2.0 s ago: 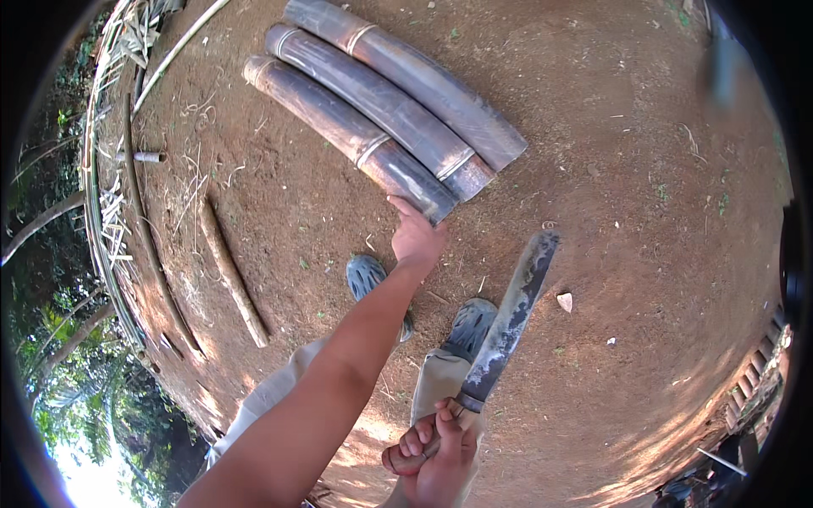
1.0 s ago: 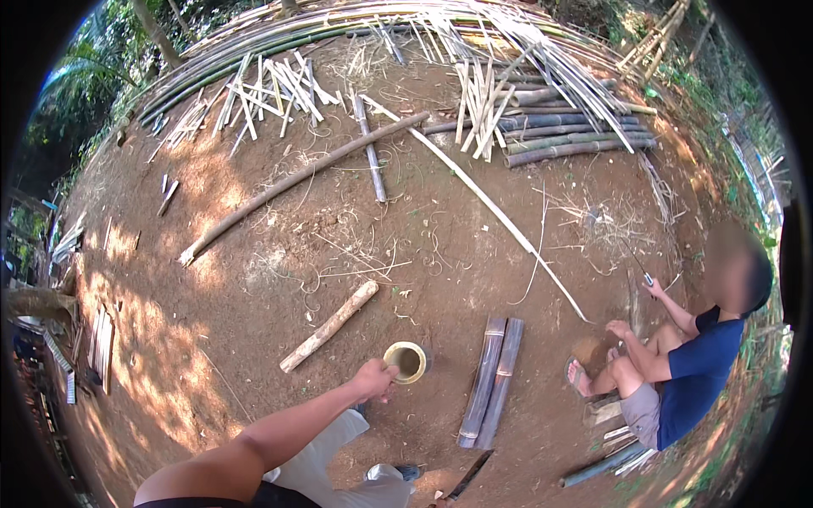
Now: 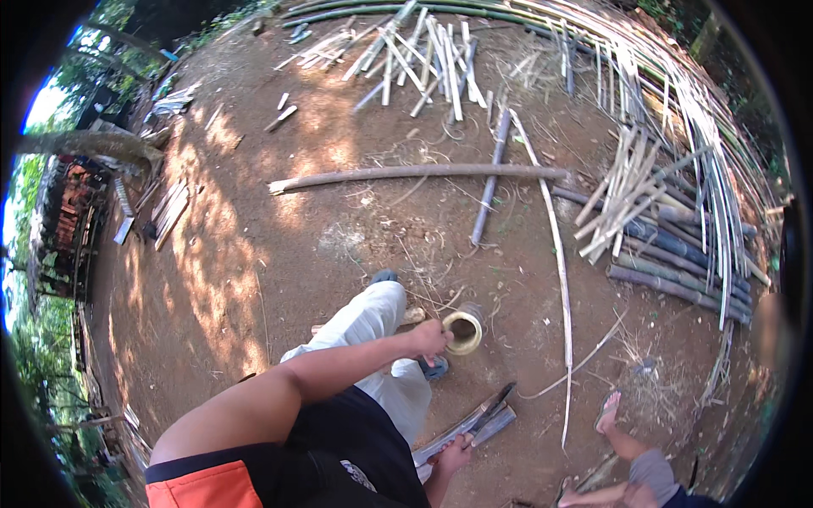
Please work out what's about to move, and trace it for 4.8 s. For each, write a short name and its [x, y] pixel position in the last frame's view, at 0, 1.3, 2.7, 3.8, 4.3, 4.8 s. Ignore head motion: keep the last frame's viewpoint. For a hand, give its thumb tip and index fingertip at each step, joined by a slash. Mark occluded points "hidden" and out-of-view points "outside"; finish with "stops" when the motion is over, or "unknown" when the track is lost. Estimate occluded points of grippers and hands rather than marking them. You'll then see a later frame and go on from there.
dark hollow bamboo section: [464, 329] [516, 244] [498, 266] [470, 270] [466, 274] [472, 280]
machete with wooden handle: [485, 417] [410, 320] [490, 284] [474, 278] [470, 285] [468, 283]
left hand: [449, 336]/[437, 348] [521, 212]/[523, 212] [526, 263]/[528, 261] [496, 270]/[502, 268] [496, 277]/[504, 273] [497, 282]/[509, 280]
right hand: [458, 437]/[458, 438] [377, 300]/[371, 300] [456, 270]/[474, 296] [437, 265]/[456, 285] [437, 268]/[455, 290] [439, 261]/[455, 286]

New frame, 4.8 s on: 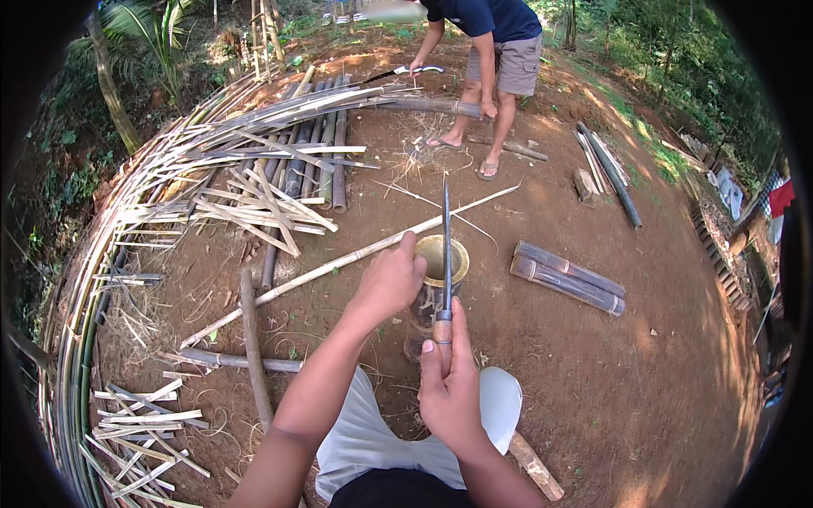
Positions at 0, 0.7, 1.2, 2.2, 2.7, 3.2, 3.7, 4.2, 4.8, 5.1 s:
dark hollow bamboo section: [429, 297] [441, 296] [463, 283] [461, 302] [414, 307] [384, 320] [245, 371] [222, 435] [231, 441] [231, 442]
machete with wooden handle: [446, 279] [460, 274] [479, 284] [455, 307] [387, 291] [351, 306] [220, 369] [205, 442] stops
left hand: [419, 255]/[408, 246] [437, 253]/[426, 243] [444, 311]/[448, 326] [432, 362]/[432, 368] [360, 352]/[357, 353] [339, 380]/[329, 376] [242, 457]/[233, 453] [239, 495]/[238, 496] [235, 490]/[232, 495] [235, 490]/[229, 492]
right hand: [429, 345]/[458, 303] [445, 346]/[471, 301] [452, 341]/[486, 301] [454, 323]/[482, 264] [399, 327]/[432, 275] [366, 340]/[388, 289] [261, 403]/[248, 341] [246, 449]/[215, 401] [244, 441]/[210, 394] [246, 443]/[209, 392]

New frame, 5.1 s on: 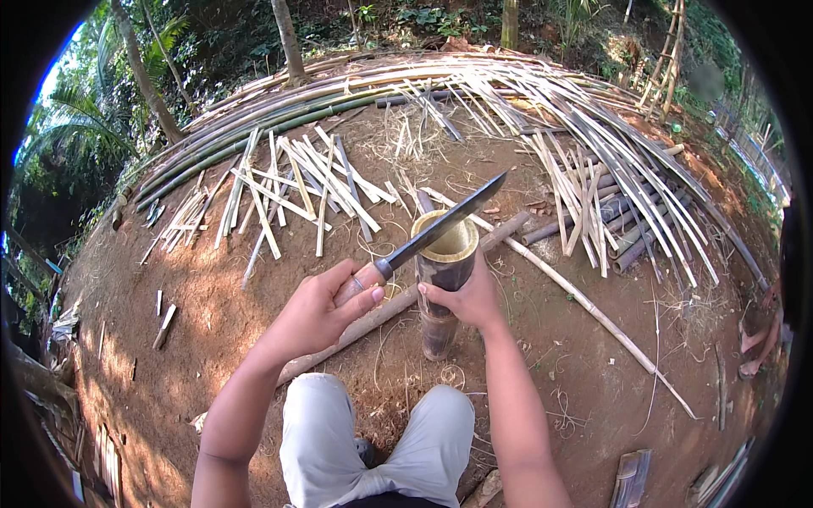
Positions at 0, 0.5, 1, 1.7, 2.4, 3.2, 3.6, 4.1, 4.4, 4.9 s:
dark hollow bamboo section: [443, 277] [459, 274] [446, 295] [446, 295] [446, 295] [446, 295] [443, 301] [441, 283] [444, 274] [434, 275]
machete with wooden handle: [419, 243] [420, 220] [370, 203] [427, 233] [423, 257] [431, 273] [420, 260] [417, 246] [423, 244] [417, 240]
short thick wooden log: [484, 490] outside outside [507, 473] [682, 244] [470, 271] [481, 246] [481, 245] [473, 255] [466, 250]
left hand: [380, 295]/[365, 287] [367, 266]/[359, 268] [335, 243]/[334, 243] [389, 272]/[375, 274] [384, 300]/[369, 294] [396, 315]/[382, 301] [405, 294]/[383, 294] [404, 291]/[392, 295] [415, 302]/[398, 307] [407, 299]/[389, 295]
right hand: [421, 288]/[450, 234] [424, 294]/[466, 254] outside [482, 499]/[504, 497] [606, 355]/[690, 306] [509, 310]/[565, 273] [488, 262]/[545, 233] [476, 239]/[523, 221] [475, 235]/[508, 227] [466, 230]/[503, 222]

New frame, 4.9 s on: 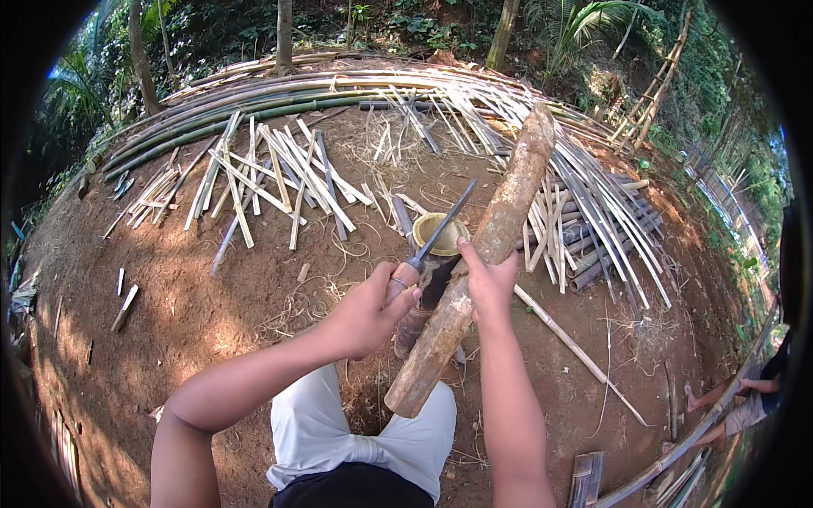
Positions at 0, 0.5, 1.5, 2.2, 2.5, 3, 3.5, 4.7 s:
machete with wooden handle: [429, 244] [431, 246] [422, 233] [437, 247] [430, 253] [437, 252] [438, 262] [431, 281]
short thick wooden log: [485, 257] [481, 255] [568, 182] [538, 191] [502, 234] [614, 168] [504, 250] [478, 265]
left hand: [418, 295]/[396, 291] [412, 292]/[404, 274] [418, 263]/[397, 266] [436, 273]/[415, 275] [432, 276]/[413, 277] [442, 271]/[423, 274] [440, 283]/[425, 280] [420, 318]/[409, 310]
right hand: [462, 240]/[491, 237] [460, 239]/[490, 235] [534, 222]/[574, 191] [547, 270]/[572, 218] [529, 286]/[551, 236] [581, 243]/[609, 205] [529, 318]/[543, 269] [519, 318]/[539, 268]

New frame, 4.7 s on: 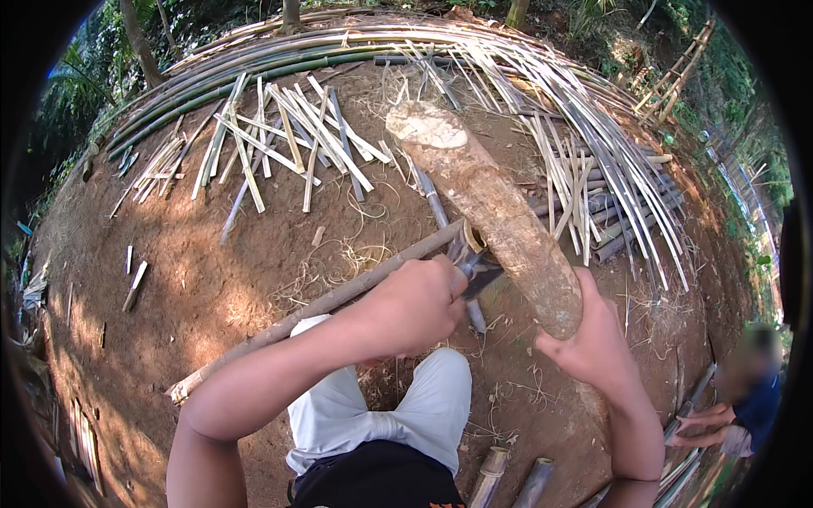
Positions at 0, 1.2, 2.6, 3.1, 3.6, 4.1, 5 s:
machete with wooden handle: [469, 265] [463, 279] [442, 269] [441, 274] [469, 273] [459, 273] [448, 258]
short thick wooden log: [521, 248] [524, 247] [501, 249] [509, 285] [607, 270] [585, 251] [567, 237]
left hand: [455, 309]/[442, 296] [448, 324]/[437, 309] [425, 309]/[412, 306] [426, 305]/[406, 305] [436, 320]/[426, 315] [432, 315]/[416, 310] [429, 291]/[389, 306]
right hand: [562, 313]/[586, 256] [556, 338]/[581, 276] [523, 335]/[545, 275] [519, 342]/[543, 278] [562, 325]/[602, 252] [565, 291]/[608, 231] [564, 265]/[596, 214]

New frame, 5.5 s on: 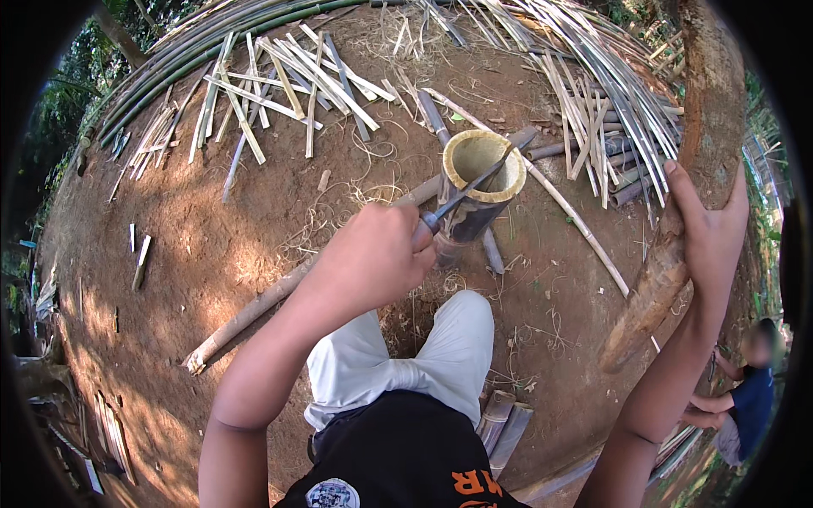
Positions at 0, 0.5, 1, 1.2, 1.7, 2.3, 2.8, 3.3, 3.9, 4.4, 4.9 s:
dark hollow bamboo section: [473, 203] [473, 203] [473, 203] [473, 203] [473, 203] [473, 203] [473, 203] [473, 203] [473, 203] [501, 188] [442, 185]
machete with wooden handle: [457, 199] [461, 203] [438, 210] [419, 204] [485, 189] [518, 170] [536, 180] [534, 180] [495, 176] [429, 124] [429, 139]
short thick wooden log: [703, 178] [632, 179] [548, 205] [626, 189] [531, 184] [598, 141] [621, 153] [597, 179] [502, 349] [479, 364] [481, 325]
left hand: [431, 247]/[399, 249] [426, 252]/[400, 250] [409, 262]/[375, 259] [394, 255]/[361, 250] [486, 218]/[453, 220] [497, 219]/[470, 203] [505, 228]/[515, 200] [502, 231]/[509, 205] [443, 219]/[428, 192] [360, 144]/[355, 125] [414, 170]/[435, 139]
right hand: [650, 179]/[679, 140] [609, 218]/[633, 178] [552, 262]/[583, 212] [591, 228]/[627, 180] [533, 254]/[576, 194] [592, 217]/[636, 157] [619, 230]/[661, 162] [593, 257]/[639, 198] [488, 360]/[513, 351] [464, 380]/[486, 376] [464, 371]/[488, 368]

